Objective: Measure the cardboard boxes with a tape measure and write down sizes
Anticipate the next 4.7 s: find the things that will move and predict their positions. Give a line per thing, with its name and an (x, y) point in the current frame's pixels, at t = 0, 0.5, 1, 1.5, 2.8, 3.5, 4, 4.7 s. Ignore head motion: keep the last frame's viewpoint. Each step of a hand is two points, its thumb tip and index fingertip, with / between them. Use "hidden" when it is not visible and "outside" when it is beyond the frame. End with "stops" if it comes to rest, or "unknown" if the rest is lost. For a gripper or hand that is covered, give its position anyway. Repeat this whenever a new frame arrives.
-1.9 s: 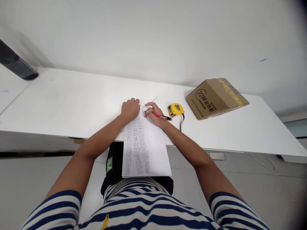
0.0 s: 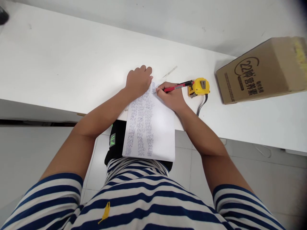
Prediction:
yellow tape measure: (200, 87) (200, 87) (200, 87) (200, 87) outside hidden hidden hidden
cardboard box with yellow tape: (264, 70) (264, 70) (264, 70) (264, 70) (270, 81) (297, 101) (238, 87) outside
left hand: (153, 76)/(150, 75) (153, 77)/(150, 75) (151, 77)/(150, 75) (147, 74)/(146, 72) (146, 68)/(142, 59) (306, 95)/(237, 101) (230, 117)/(224, 80) unknown
right hand: (157, 91)/(158, 94) (158, 90)/(159, 94) (158, 91)/(161, 95) (169, 85)/(163, 71) (294, 49)/outside unknown

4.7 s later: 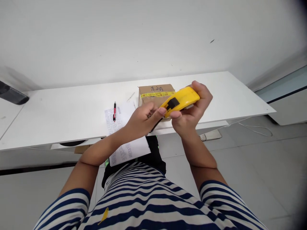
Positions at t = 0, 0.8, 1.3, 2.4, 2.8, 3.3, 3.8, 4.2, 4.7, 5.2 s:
yellow tape measure: (181, 100) (203, 79) (189, 88) (167, 112) (168, 112) (189, 110) (181, 125) (198, 118) (179, 112) (187, 91)
cardboard box with yellow tape: (156, 97) (156, 97) (156, 97) (156, 97) (156, 97) (156, 97) (150, 102) (163, 101) stops
left hand: (166, 111)/(158, 118) (135, 88)/(130, 96) (146, 93)/(137, 102) (161, 82)/(156, 88) (161, 82)/(157, 88) (183, 89)/(172, 99) (139, 108)/(140, 92) (142, 113)/(142, 99) (169, 112)/(156, 119) (144, 96)/(140, 103)
right hand: (167, 115)/(196, 78) (196, 78)/(205, 65) (183, 87)/(187, 75) (161, 111)/(159, 107) (161, 110)/(159, 107) (172, 116)/(211, 109) (182, 117)/(174, 117) (217, 109)/(204, 107) (180, 125)/(176, 100) (193, 80)/(189, 81)

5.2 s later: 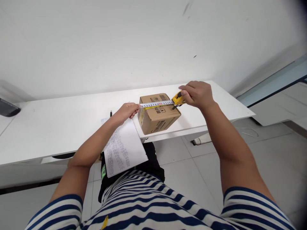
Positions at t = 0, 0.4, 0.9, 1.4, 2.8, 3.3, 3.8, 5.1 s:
yellow tape measure: (179, 99) (177, 98) (180, 96) (146, 151) (105, 103) (107, 103) (112, 105) (113, 103)
red and black pen: (111, 116) (111, 116) (111, 116) (111, 116) (111, 116) (99, 127) (101, 126) (107, 116)
paper sheet with handwriting: (124, 146) (124, 146) (124, 146) (124, 146) (130, 147) (132, 149) (131, 147) (131, 147)
left hand: (140, 105)/(137, 111) (148, 107)/(142, 115) (146, 106)/(142, 114) (137, 153)/(130, 157) (101, 100)/(101, 102) (105, 101)/(103, 101) (111, 103)/(109, 102) (114, 100)/(111, 99)
right hand: (184, 89)/(180, 90) (182, 91)/(177, 92) (182, 92)/(182, 90) (148, 161)/(146, 142) (118, 122)/(111, 122) (126, 123)/(119, 120) (127, 121)/(125, 122) (118, 121)/(124, 124)

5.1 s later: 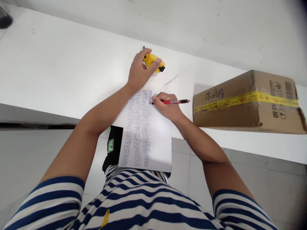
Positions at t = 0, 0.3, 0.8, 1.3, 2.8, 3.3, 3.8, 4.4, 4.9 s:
yellow tape measure: (153, 63) (153, 63) (154, 62) (154, 63) hidden (248, 69) outside outside outside
cardboard box with yellow tape: (249, 103) (249, 103) (249, 103) (249, 103) (249, 103) (249, 103) (272, 112) (278, 125) hidden
red and black pen: (171, 102) (171, 102) (170, 103) (170, 104) (152, 107) stops
right hand: (151, 98)/(157, 106) (151, 97)/(157, 106) (151, 97)/(158, 106) (152, 96)/(161, 106) (161, 96)/(157, 82) (231, 97)/outside outside outside outside

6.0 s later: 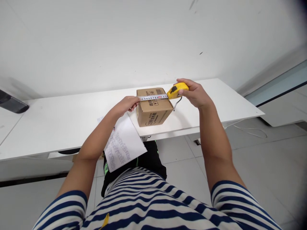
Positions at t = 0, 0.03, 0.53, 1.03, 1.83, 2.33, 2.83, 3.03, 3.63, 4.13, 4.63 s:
yellow tape measure: (177, 90) (177, 90) (195, 87) (167, 113) (165, 112) (171, 104) (183, 119) (181, 126) (200, 117) (196, 100) (182, 96)
cardboard box with yellow tape: (153, 107) (153, 107) (153, 107) (153, 107) (153, 107) (153, 107) (149, 106) (145, 109) (160, 110) stops
left hand: (139, 99)/(135, 104) (140, 99)/(136, 104) (138, 83)/(135, 90) (153, 80)/(150, 86) (153, 86)/(149, 91) (166, 85)/(159, 92) (146, 102)/(143, 91) (131, 112)/(133, 95) (149, 113)/(149, 110) (148, 101)/(144, 109) (146, 99)/(140, 105)
right hand: (179, 92)/(178, 82) (178, 92)/(177, 82) (187, 96)/(193, 82) (165, 107)/(164, 104) (162, 106)/(163, 105) (166, 108)/(174, 102) (191, 112)/(183, 112) (183, 115)/(175, 117) (220, 106)/(202, 110) (213, 93)/(198, 92) (190, 87)/(183, 91)

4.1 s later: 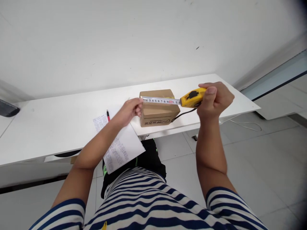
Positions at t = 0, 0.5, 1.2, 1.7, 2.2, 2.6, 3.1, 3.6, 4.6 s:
yellow tape measure: (193, 98) (179, 94) (186, 104) (117, 149) (88, 105) (107, 104) (107, 105) (107, 104) (111, 105)
red and black pen: (108, 117) (108, 117) (108, 117) (108, 117) (108, 117) (81, 135) (99, 124) (97, 117) (99, 118)
paper sheet with handwriting: (119, 142) (119, 142) (119, 142) (119, 142) (119, 142) (114, 149) (121, 142) stops
left hand: (144, 100)/(140, 108) (143, 98)/(137, 105) (129, 98)/(125, 110) (121, 164)/(128, 141) (91, 100)/(89, 105) (114, 106)/(104, 100) (115, 106)/(108, 104) (114, 103)/(107, 103) (118, 108)/(109, 106)
right hand: (211, 90)/(195, 89) (187, 84)/(180, 88) (204, 104)/(194, 94) (123, 157)/(120, 144) (113, 116)/(110, 110) (126, 125)/(124, 123) (129, 117)/(127, 112) (118, 117)/(121, 115) (120, 120)/(123, 123)

